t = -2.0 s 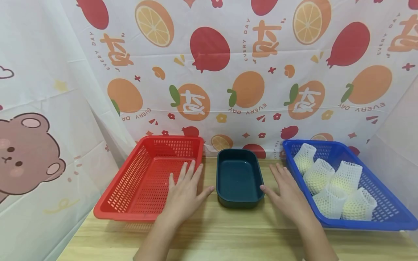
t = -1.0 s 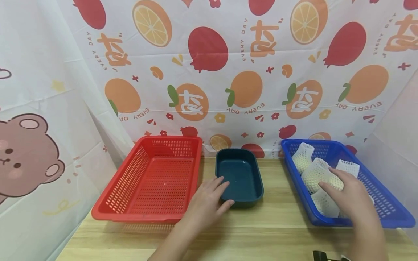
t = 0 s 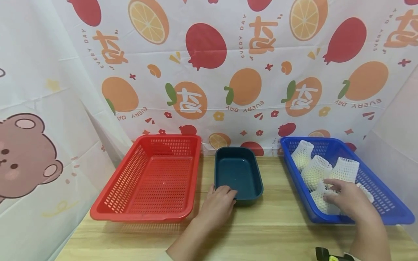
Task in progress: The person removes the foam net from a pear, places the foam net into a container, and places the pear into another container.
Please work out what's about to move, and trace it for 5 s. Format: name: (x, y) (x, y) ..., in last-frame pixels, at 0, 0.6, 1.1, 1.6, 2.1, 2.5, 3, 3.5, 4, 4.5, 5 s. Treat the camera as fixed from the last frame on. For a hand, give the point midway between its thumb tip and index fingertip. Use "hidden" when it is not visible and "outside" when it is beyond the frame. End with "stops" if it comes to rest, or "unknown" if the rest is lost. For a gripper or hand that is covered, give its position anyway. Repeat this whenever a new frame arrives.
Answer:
yellow pear: (323, 202) (323, 200) (323, 200) (323, 198) (325, 189) (318, 187) (271, 204) (252, 216) (248, 218) (246, 220) (245, 221)
white foam net: (325, 199) (325, 197) (325, 197) (326, 195) (330, 187) (325, 183) (274, 201) (253, 211) (249, 214) (248, 215) (247, 217)
left hand: (225, 198) (224, 200) (225, 197) (225, 195) (228, 194) (240, 194) (249, 198) (248, 207) (242, 213) (239, 217) (237, 218)
right hand: (313, 190) (312, 193) (312, 191) (319, 185) (330, 177) (322, 177) (264, 192) (242, 202) (234, 207) (234, 209) (236, 204)

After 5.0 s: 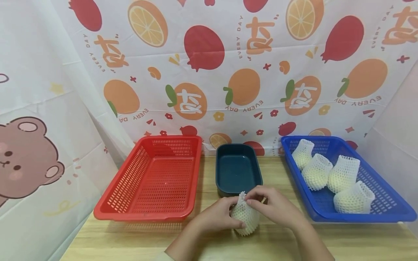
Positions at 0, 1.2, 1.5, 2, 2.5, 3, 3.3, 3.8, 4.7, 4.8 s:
left hand: (237, 217) (239, 207) (238, 205) stops
right hand: (235, 203) (242, 206) (242, 208) (243, 206) (243, 204) (242, 204) (240, 205) stops

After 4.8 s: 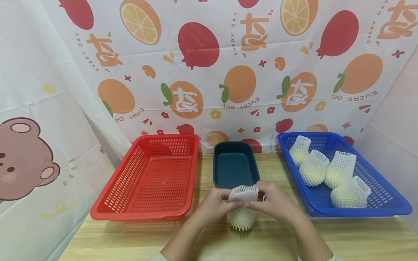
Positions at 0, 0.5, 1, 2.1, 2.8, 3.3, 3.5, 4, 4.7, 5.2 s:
white foam net: (242, 207) (242, 205) (242, 203) (241, 197) (242, 192) (240, 186) (240, 183) (235, 169) (237, 165) (237, 166)
left hand: (233, 202) (233, 199) (232, 202) (231, 195) (230, 193) (229, 187) (229, 183) (224, 171) (213, 163) (210, 164)
right hand: (236, 202) (235, 203) (234, 200) (234, 200) (234, 196) (233, 190) (232, 186) (232, 176) (237, 162) (240, 158)

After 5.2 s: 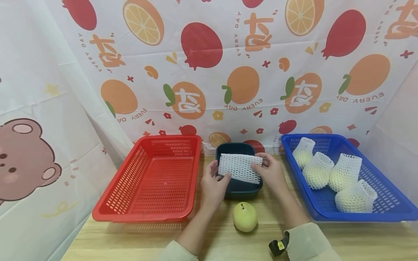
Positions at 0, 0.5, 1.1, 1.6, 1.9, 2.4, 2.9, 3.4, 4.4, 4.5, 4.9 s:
yellow pear: (245, 217) (245, 217) (245, 217) (245, 217) (245, 217) (245, 217) (245, 217) (246, 217) (240, 215) (239, 211) (237, 209)
white foam net: (240, 168) (238, 174) (233, 180) (235, 180) (234, 181) (235, 180) (238, 184) stops
left hand: (212, 166) (223, 176) (227, 187) (228, 188) (227, 190) (229, 188) (236, 204) (237, 209) (232, 204) (230, 202) (227, 197)
right hand: (242, 159) (237, 164) (230, 174) (232, 175) (234, 183) (234, 185) (235, 181) (235, 176) (233, 178) (232, 178) (229, 182)

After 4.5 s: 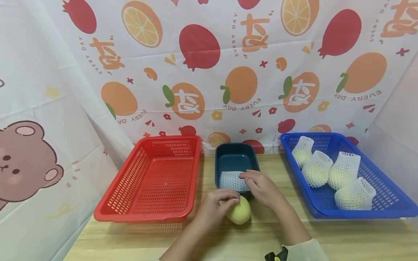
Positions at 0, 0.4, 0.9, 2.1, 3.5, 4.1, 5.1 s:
yellow pear: (238, 210) (236, 207) (234, 204) (234, 198) (223, 184) (202, 179) (169, 190)
left hand: (229, 201) (227, 196) (223, 191) (221, 183) (207, 173) (195, 170) (164, 185)
right hand: (232, 178) (228, 181) (222, 192) (222, 193) (213, 180) (192, 178) (174, 192)

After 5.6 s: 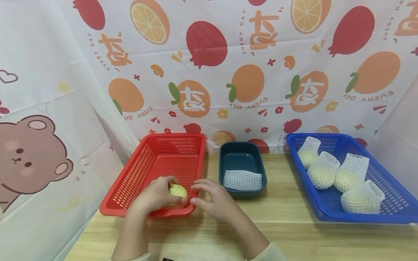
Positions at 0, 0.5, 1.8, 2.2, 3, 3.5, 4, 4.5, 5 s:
left hand: (172, 194) (175, 197) (176, 197) (177, 196) (175, 186) (209, 179) (231, 187) (234, 191) (232, 193)
right hand: (178, 195) (179, 195) (179, 199) (194, 196) (286, 176) (366, 171) (364, 187) (362, 193) (358, 191)

